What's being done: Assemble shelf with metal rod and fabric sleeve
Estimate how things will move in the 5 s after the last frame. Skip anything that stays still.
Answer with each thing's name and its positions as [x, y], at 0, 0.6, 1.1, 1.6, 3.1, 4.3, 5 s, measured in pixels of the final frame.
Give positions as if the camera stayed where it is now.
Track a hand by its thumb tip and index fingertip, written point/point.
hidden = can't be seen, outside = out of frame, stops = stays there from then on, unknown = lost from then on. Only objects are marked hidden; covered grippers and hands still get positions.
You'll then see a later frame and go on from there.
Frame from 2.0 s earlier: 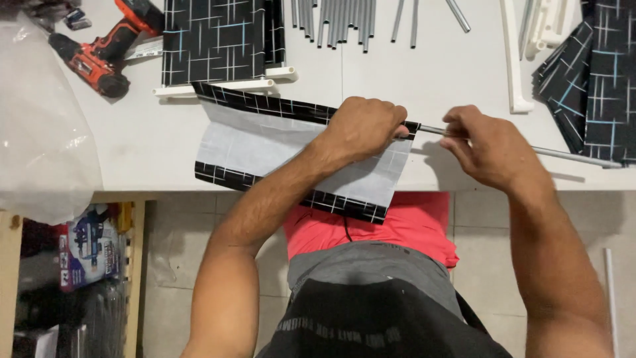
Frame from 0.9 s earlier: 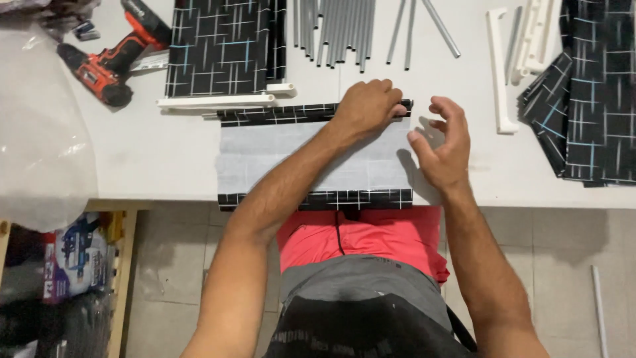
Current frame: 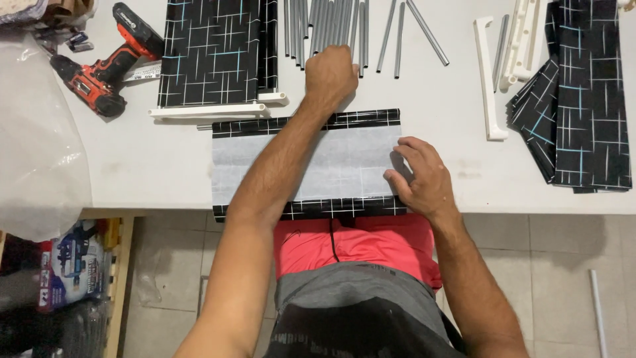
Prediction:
black and white fabric sleeve: [308, 166] [308, 166] [308, 166] [299, 169] [306, 175] [309, 177] [312, 179]
gray metal rod: hidden [362, 40] [571, 155] [514, 251] [458, 245] [457, 245] [462, 246]
left hand: [359, 67]/[344, 68] [341, 93]/[338, 109] [388, 223]/[400, 187] [363, 213]/[382, 189] [371, 206]/[375, 192] [376, 208]/[379, 196] [387, 207]/[382, 201]
right hand: [388, 171]/[396, 148] [401, 162]/[415, 136] [589, 157]/[534, 143] [511, 254]/[507, 247] [459, 251]/[456, 239] stops

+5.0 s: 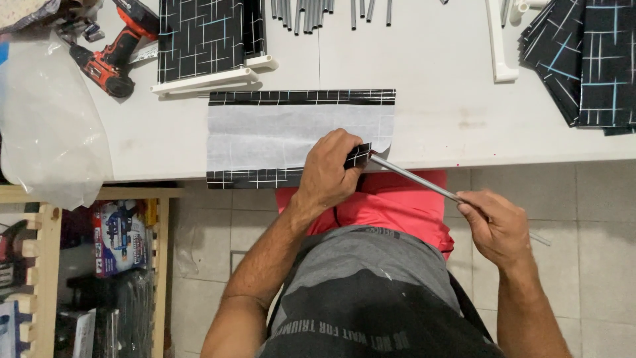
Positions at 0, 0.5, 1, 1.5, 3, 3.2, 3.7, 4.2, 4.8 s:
gray metal rod: [460, 200] [459, 200] [459, 200] [459, 200] [472, 211] [476, 204] [465, 204] stops
left hand: [365, 156]/[361, 152] [368, 156]/[361, 151] [369, 157]/[362, 152] [368, 156]/[360, 153] [360, 153]/[365, 151] [369, 155]/[362, 152] [345, 168]/[362, 151] stops
right hand: [460, 207]/[457, 196] [459, 206]/[456, 195] [458, 206]/[456, 196] [459, 205]/[456, 196] [468, 215]/[463, 204] [476, 209]/[474, 201] [465, 207]/[462, 199] stops

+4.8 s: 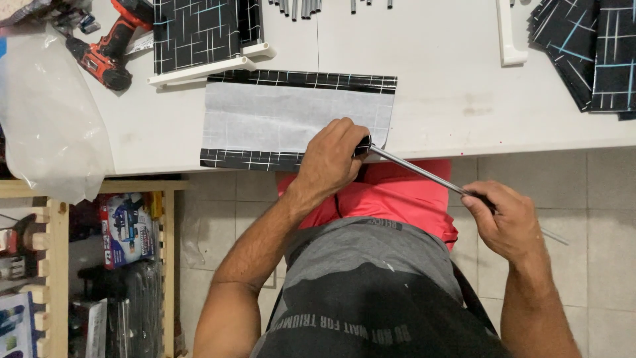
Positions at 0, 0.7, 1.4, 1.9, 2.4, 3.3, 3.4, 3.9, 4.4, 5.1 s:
black and white fabric sleeve: [296, 120] [297, 120] [296, 120] [296, 120] [296, 119] [296, 119] [295, 120] [295, 120] [293, 120] [276, 113]
gray metal rod: [468, 195] [467, 195] [467, 195] [466, 195] [466, 195] [464, 195] [464, 195] [464, 196] [465, 200] [461, 175]
left hand: [345, 157]/[362, 139] [345, 155]/[363, 140] [347, 153]/[362, 139] [354, 145]/[361, 142] [344, 150]/[361, 140] [352, 143]/[360, 141] [350, 143]/[360, 141] [359, 142]/[362, 142] [370, 137]/[362, 144] [346, 135]/[333, 135]
right hand: [466, 198]/[465, 190] [465, 197]/[463, 191] [466, 198]/[463, 189] [465, 198]/[462, 190] [463, 198]/[463, 190] [463, 199]/[461, 190] [463, 198]/[460, 191] [461, 198]/[459, 191] [460, 202]/[454, 194] [466, 180]/[459, 171]

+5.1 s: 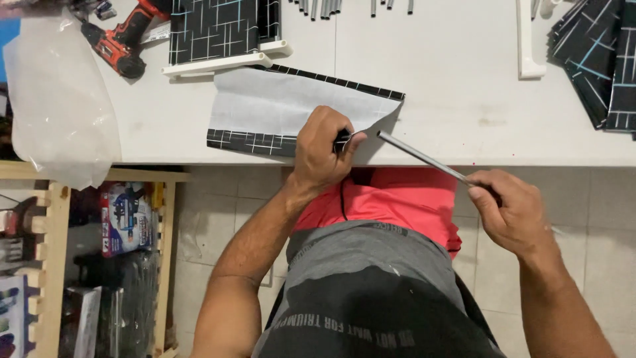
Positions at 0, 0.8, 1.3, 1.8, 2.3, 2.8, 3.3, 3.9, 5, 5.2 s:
black and white fabric sleeve: [293, 111] [296, 107] [295, 107] [295, 108] [295, 107] [293, 106] [291, 106] [291, 106] [286, 106] [282, 104]
gray metal rod: [471, 183] [482, 177] [456, 186] [454, 188] [456, 189] [471, 186] [476, 183] [472, 183] [498, 175] [499, 167]
left hand: [362, 137]/[348, 136] [359, 151]/[370, 142] [363, 143]/[369, 131] [364, 143]/[369, 131] [364, 139]/[369, 131] [353, 142]/[361, 144] [350, 145]/[360, 145] [352, 143]/[360, 145] [352, 149]/[365, 141] [346, 149]/[363, 141]
right hand: [475, 188]/[468, 179] [468, 175]/[463, 167] [441, 182]/[431, 169] [439, 185]/[429, 172] [442, 185]/[431, 173] [449, 183]/[435, 170] [461, 180]/[446, 168] [454, 182]/[443, 171] [469, 173]/[455, 164] [468, 164]/[456, 155]

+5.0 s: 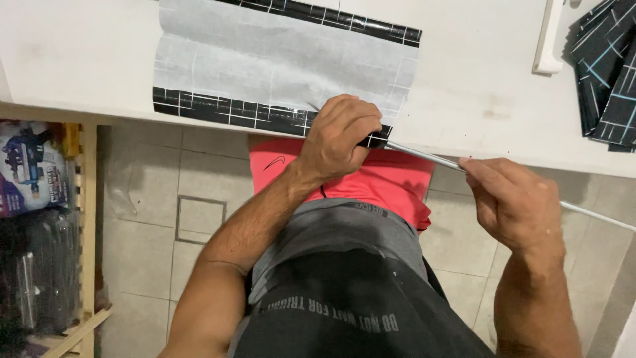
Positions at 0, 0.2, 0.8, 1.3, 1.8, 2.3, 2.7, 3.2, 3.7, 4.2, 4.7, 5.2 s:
black and white fabric sleeve: [282, 63] [277, 60] [276, 60] [279, 61] [276, 61] [276, 60] [273, 60] [272, 61] [273, 60] [269, 63] [268, 61] [256, 57]
gray metal rod: [505, 181] [510, 175] [498, 176] [494, 177] [489, 176] [488, 177] [485, 179] [494, 177] [507, 165] [515, 142] [505, 129] [473, 116]
left hand: [357, 131]/[378, 126] [351, 130]/[376, 125] [383, 120]/[368, 120] [380, 120]/[367, 121] [380, 119]/[366, 121] [378, 117]/[368, 118] [381, 118]/[367, 118] [385, 118]/[370, 118] [381, 118]/[369, 121] [387, 125]/[376, 114] [344, 127]/[362, 112] [318, 118]/[344, 106]
right hand: [474, 173]/[462, 162] [477, 164]/[468, 154] [465, 164]/[462, 160] [463, 166]/[460, 160] [457, 166]/[455, 160] [456, 166]/[454, 161] [452, 169]/[447, 162] [461, 167]/[449, 158] [482, 145]/[468, 155] [509, 127]/[478, 136] [494, 121]/[463, 121] [447, 113]/[433, 109]

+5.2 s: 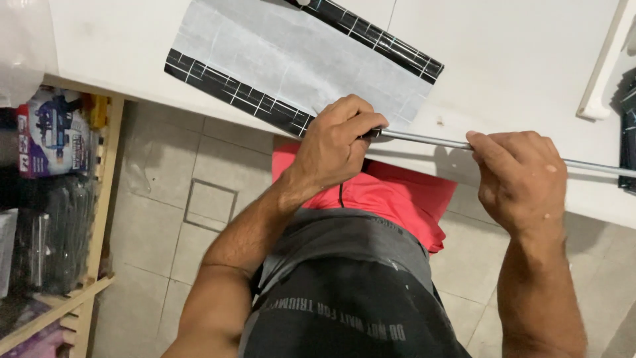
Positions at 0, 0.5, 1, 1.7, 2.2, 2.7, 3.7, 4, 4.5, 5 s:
gray metal rod: [512, 152] [503, 145] [498, 152] [476, 179] [470, 189] [471, 192] [481, 198] [485, 197] [491, 198] [497, 200]
left hand: [355, 133]/[384, 125] [349, 129]/[371, 113] [349, 127]/[370, 114] [346, 120]/[373, 114] [354, 116]/[376, 109] [360, 110]/[378, 112] [367, 116]/[375, 119] [373, 118]/[374, 123] [372, 119]/[377, 116] [374, 122]/[376, 116]
right hand: [484, 145]/[471, 140] [475, 138]/[458, 133] [475, 144]/[457, 135] [458, 165]/[448, 153] [450, 175]/[444, 162] [450, 178]/[445, 163] [454, 180]/[448, 167] [453, 181]/[449, 167] [456, 181]/[451, 169] [459, 182]/[454, 168]

